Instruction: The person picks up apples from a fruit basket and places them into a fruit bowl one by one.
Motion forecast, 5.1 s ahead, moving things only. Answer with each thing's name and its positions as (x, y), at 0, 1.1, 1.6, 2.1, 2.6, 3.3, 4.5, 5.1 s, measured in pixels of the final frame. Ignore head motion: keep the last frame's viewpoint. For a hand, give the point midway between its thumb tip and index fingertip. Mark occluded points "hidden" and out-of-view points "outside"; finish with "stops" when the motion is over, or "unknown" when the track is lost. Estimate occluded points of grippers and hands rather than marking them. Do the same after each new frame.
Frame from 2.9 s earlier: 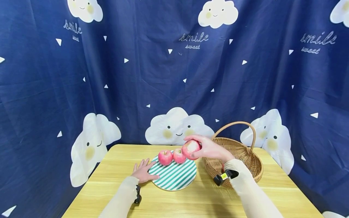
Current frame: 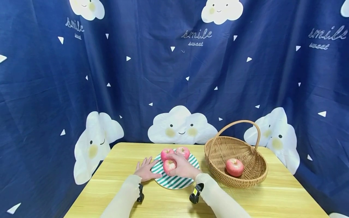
right hand: (165, 166) (165, 166) (164, 166) (165, 167) (167, 166) (174, 166) (190, 162) (202, 159)

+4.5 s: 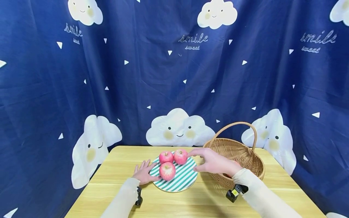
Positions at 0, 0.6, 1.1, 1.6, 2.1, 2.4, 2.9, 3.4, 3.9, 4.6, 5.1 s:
right hand: (188, 164) (199, 161) (206, 160) (214, 161) (218, 157) (219, 153) (220, 150) (222, 147) (226, 150) (224, 161) (224, 166)

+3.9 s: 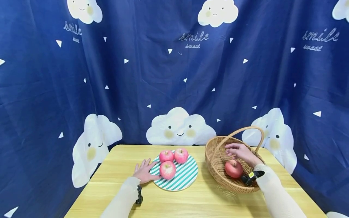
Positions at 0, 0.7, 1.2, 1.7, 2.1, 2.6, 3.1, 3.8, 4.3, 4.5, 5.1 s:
red apple: (234, 169) (234, 169) (234, 169) (235, 169) (235, 168) (234, 166) (233, 166) (233, 163) (231, 159) stops
right hand: (226, 149) (224, 161) (225, 165) (227, 167) (226, 163) (226, 162) (227, 165) (227, 161) (226, 157) (226, 156) (225, 154)

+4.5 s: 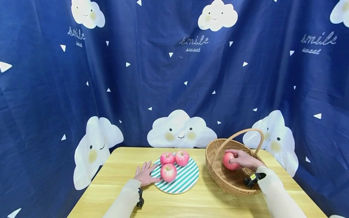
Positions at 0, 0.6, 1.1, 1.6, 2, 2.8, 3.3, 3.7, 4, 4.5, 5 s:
red apple: (232, 161) (231, 159) (230, 154) (230, 153) (231, 153) (231, 154) (228, 155) (224, 155) (219, 155) (209, 156) (200, 157)
right hand: (227, 158) (226, 156) (226, 152) (226, 150) (227, 151) (226, 153) (222, 155) (217, 154) (212, 154) (202, 156) (193, 156)

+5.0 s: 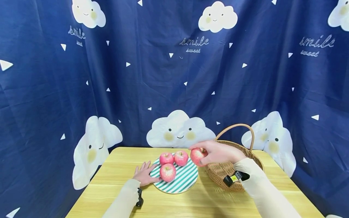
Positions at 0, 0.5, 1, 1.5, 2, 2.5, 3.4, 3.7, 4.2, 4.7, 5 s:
red apple: (199, 157) (191, 157) (185, 159) (183, 159) (183, 162) (182, 164) (183, 167) stops
right hand: (193, 156) (185, 157) (181, 159) (179, 159) (177, 162) (179, 165) (178, 167) stops

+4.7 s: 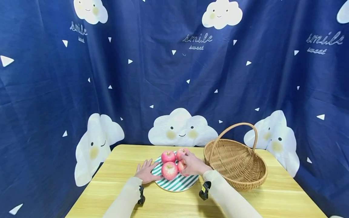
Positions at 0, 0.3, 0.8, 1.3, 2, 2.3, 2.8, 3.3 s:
right hand: (179, 168) (179, 168) (182, 167) (187, 171) (186, 172) (189, 173) (195, 172) (195, 168)

